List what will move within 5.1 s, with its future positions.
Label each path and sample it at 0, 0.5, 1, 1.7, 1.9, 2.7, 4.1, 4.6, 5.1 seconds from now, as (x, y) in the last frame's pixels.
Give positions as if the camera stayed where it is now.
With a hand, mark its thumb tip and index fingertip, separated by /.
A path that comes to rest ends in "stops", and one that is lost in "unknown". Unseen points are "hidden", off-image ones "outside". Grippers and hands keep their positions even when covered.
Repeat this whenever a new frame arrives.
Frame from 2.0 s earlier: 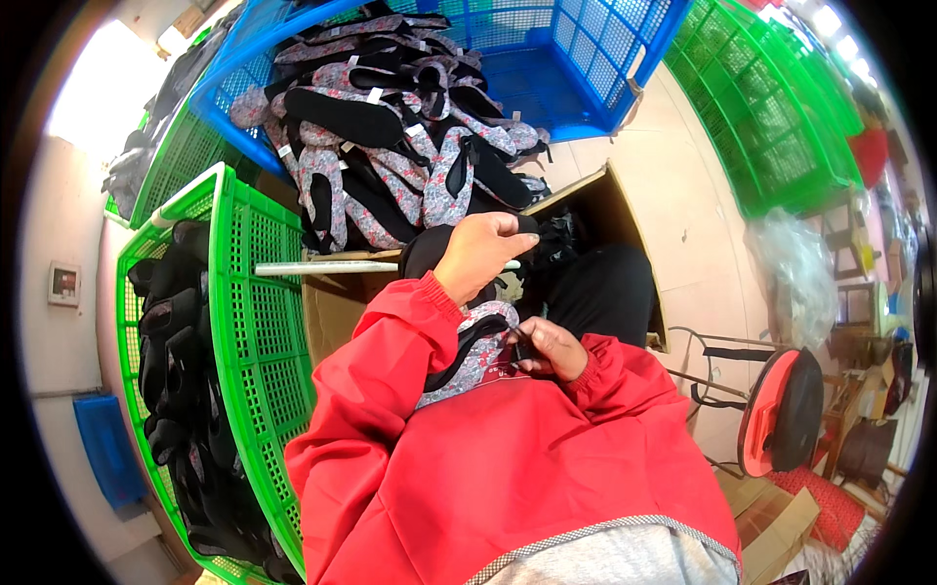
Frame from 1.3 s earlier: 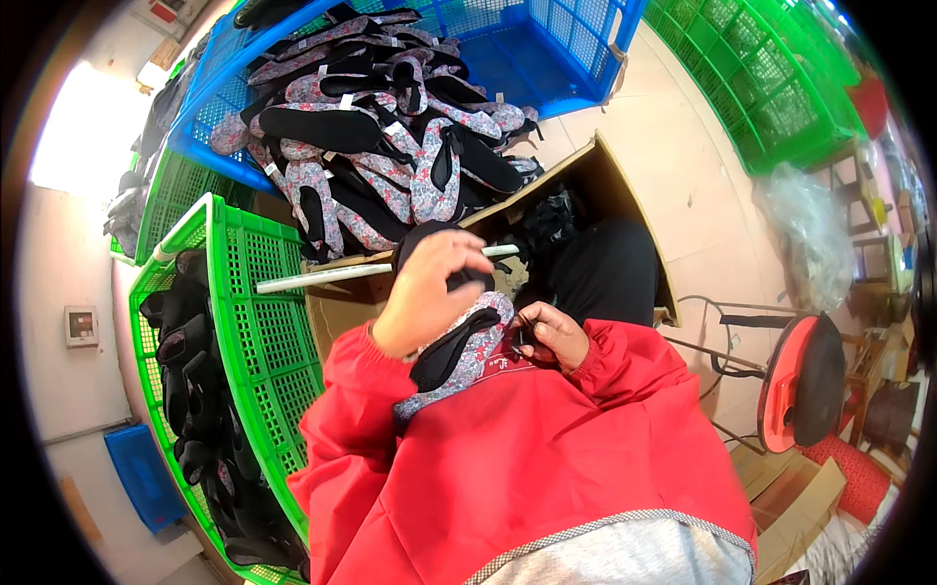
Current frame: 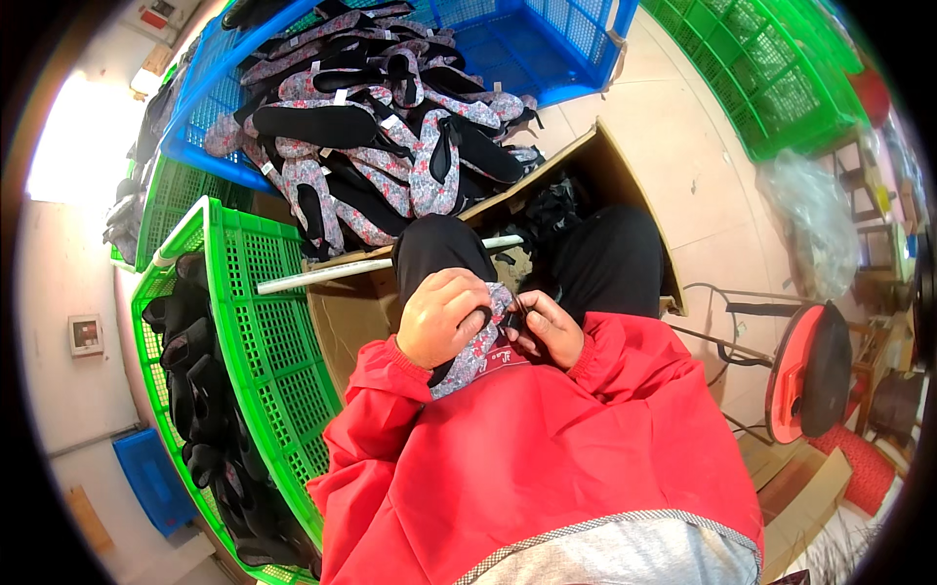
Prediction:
floral and black fabric shoe upper: (477, 344) (477, 327) (481, 320) (486, 318) (487, 316) (484, 314) (472, 318) (493, 296) (488, 309)
small thread snips: (520, 313) hidden hidden hidden hidden (523, 283) (497, 281) (511, 232) (508, 235)
left hand: (477, 311)/(484, 301) (469, 295)/(468, 288) (473, 296)/(471, 289) (478, 296)/(476, 287) (478, 296)/(477, 287) (484, 298)/(474, 286) (472, 285)/(459, 279) (483, 263)/(481, 249) (461, 279)/(466, 243)
right hand: (530, 312)/(513, 309) (498, 316)/(498, 299) (495, 314)/(500, 301) (497, 312)/(498, 309) (496, 312)/(498, 310) (504, 291)/(497, 282) (476, 301)/(491, 251) (506, 251)/(501, 216) (509, 262)/(499, 238)

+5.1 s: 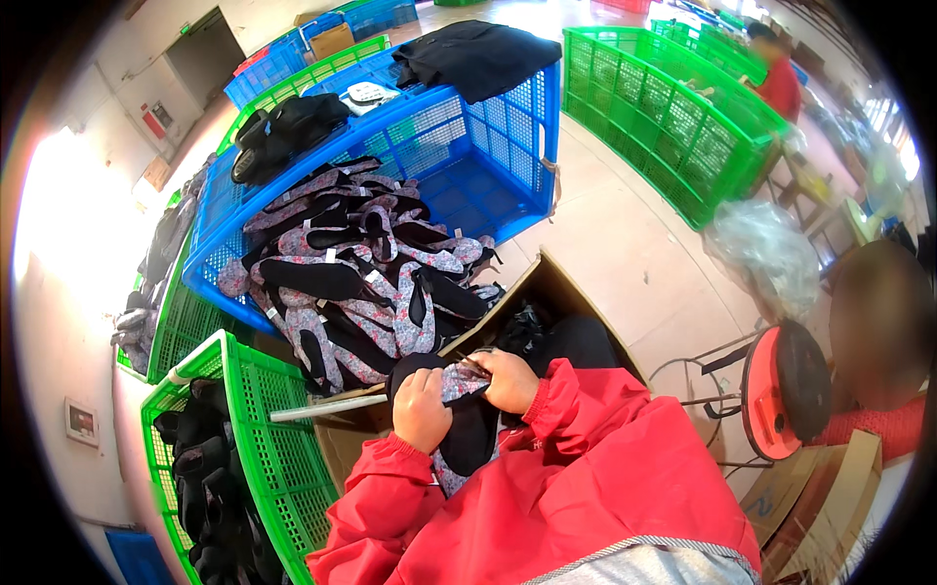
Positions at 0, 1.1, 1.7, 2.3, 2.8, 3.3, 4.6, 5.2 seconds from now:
floral and black fabric shoe upper: (467, 421) (469, 461) (467, 460) (462, 438) (451, 434) (450, 422) (437, 415) (439, 425)
small thread snips: (474, 361) (465, 399) (471, 407) (483, 398) (492, 392) (495, 406) (490, 421) (493, 385)
left hand: (442, 400)/(441, 371) (441, 451)/(461, 435) (437, 446)/(469, 415) (466, 423)/(464, 390) (446, 390)/(448, 413) (467, 394)/(467, 389) (445, 387)/(449, 389) (465, 414)/(467, 397)
right hand: (478, 382)/(468, 364) (486, 441)/(448, 423) (470, 434)/(455, 429) (451, 407)/(445, 402) (473, 412)/(473, 402) (475, 428)/(486, 416) (476, 443)/(480, 435) (482, 398)/(479, 389)

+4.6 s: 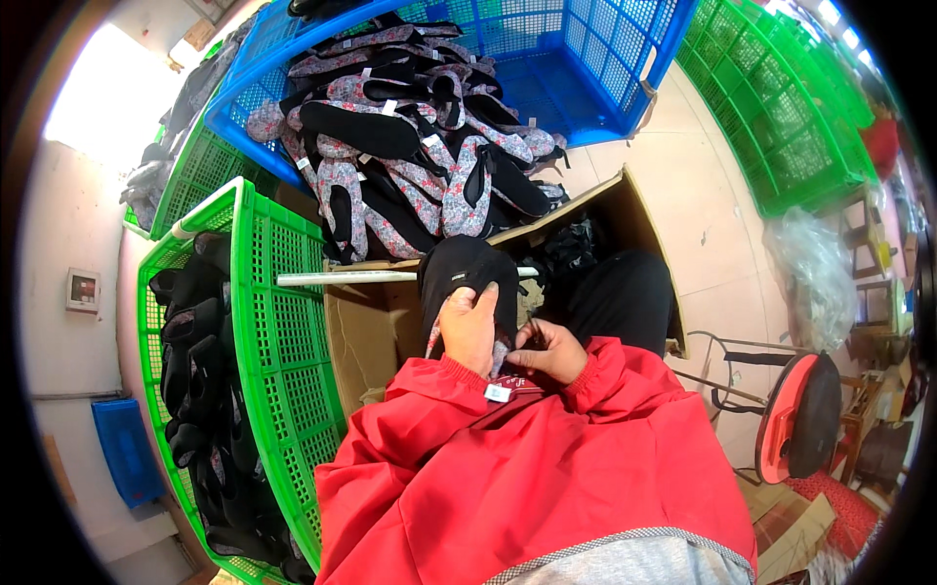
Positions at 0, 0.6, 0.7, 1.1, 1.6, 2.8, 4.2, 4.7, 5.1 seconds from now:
floral and black fabric shoe upper: (476, 314) (476, 328) (475, 327) (477, 330) (499, 328) (482, 343) (490, 341) (489, 336) (470, 350)
small thread snips: (533, 336) (550, 298) (547, 296) (562, 288) (580, 277) (573, 302) hidden (550, 312) (555, 311)
left hand: (494, 285)/(498, 288) (510, 322)/(516, 303) (511, 323)/(517, 303) (516, 331)/(523, 312) (498, 313)/(481, 322) (537, 289)/(533, 290) (543, 275)/(539, 277) (525, 230)/(529, 229) (480, 304)/(487, 285)
right hand: (510, 358)/(518, 349) (533, 308)/(533, 298) (527, 309)/(527, 295) (528, 299)/(536, 295) (553, 284)/(555, 286) (566, 299)/(548, 297) (543, 315)/(538, 317) (537, 316)/(533, 310) (541, 314)/(540, 309)

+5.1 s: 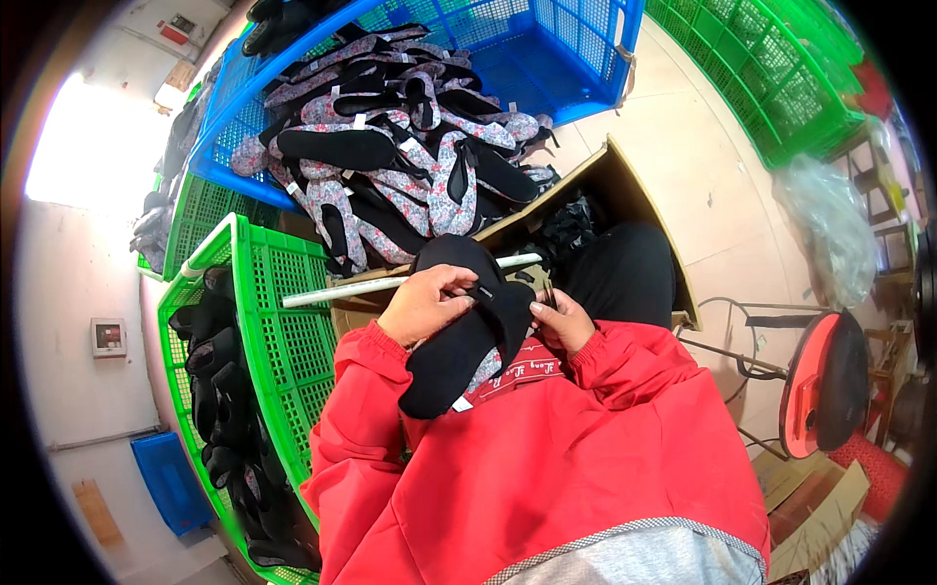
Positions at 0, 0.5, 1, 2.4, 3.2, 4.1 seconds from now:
floral and black fabric shoe upper: (466, 348) (476, 349) (474, 333) (479, 337) (398, 317) (431, 306)
small thread snips: (549, 298) (553, 299) (525, 316) (529, 295) (533, 306) (535, 310)
left hand: (468, 302)/(474, 282) (468, 313)/(464, 302) (462, 326)/(458, 319) (454, 336)/(455, 328) (361, 316)/(366, 309) (439, 317)/(437, 304)
right hand: (534, 303)/(534, 297) (536, 307)/(538, 299) (502, 328)/(515, 307) (502, 305)/(521, 271) (518, 330)/(512, 290) (512, 327)/(505, 305)

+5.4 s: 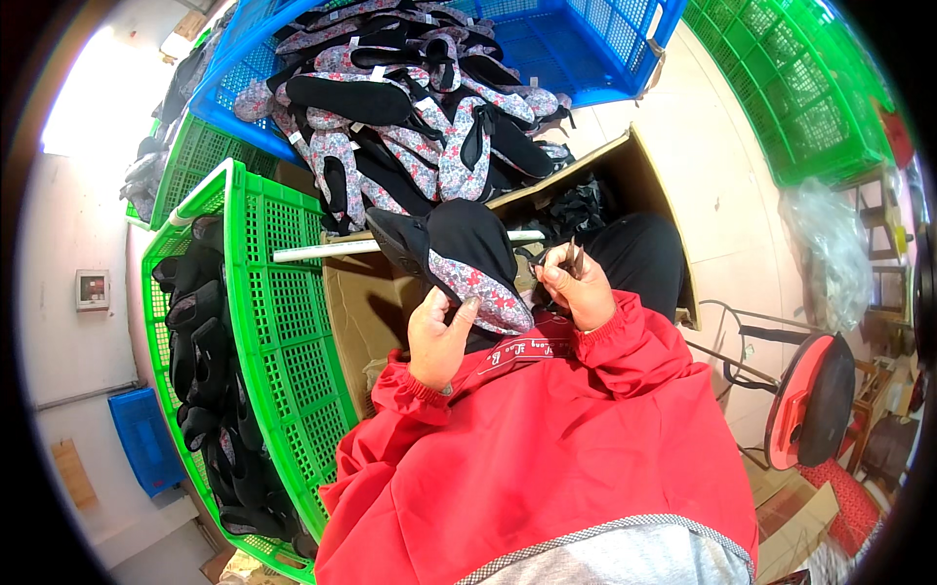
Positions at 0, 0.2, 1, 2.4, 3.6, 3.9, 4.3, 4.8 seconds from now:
floral and black fabric shoe upper: (454, 278) (455, 278) (438, 295) (425, 290) (428, 286) (438, 279) (448, 279) (460, 278)
small thread snips: (574, 259) (583, 255) (564, 290) hidden hidden hidden hidden hidden
left hand: (473, 300)/(475, 288) (473, 300)/(474, 288) (480, 339)/(475, 336) (509, 272)/(509, 264) (518, 257)/(516, 252) (558, 210)/(563, 199) (625, 572)/(672, 573) outside
right hand: (547, 269)/(552, 269) (556, 262)/(559, 265) (544, 284)/(544, 285) (534, 301)/(524, 275) (526, 325)/(521, 290) (529, 313)/(524, 286) (526, 307)/(513, 282) (537, 300)/(529, 274)

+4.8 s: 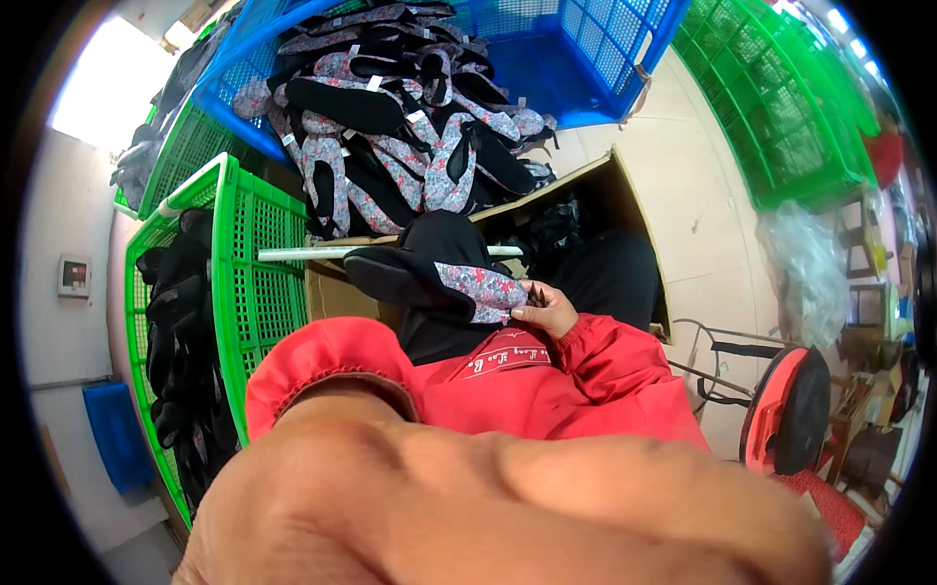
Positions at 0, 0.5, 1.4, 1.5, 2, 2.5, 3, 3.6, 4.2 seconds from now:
floral and black fabric shoe upper: (439, 287) (439, 287) (436, 288) (436, 287) (437, 289) (450, 286) (494, 289) (477, 304) (479, 301)
right hand: (513, 310)/(506, 286) (513, 312)/(506, 287) (515, 311)/(506, 287) (514, 311)/(506, 287) (515, 312)/(507, 289) (519, 311)/(511, 288) (526, 307)/(519, 285) (527, 293)/(522, 279) (528, 294)/(522, 279)

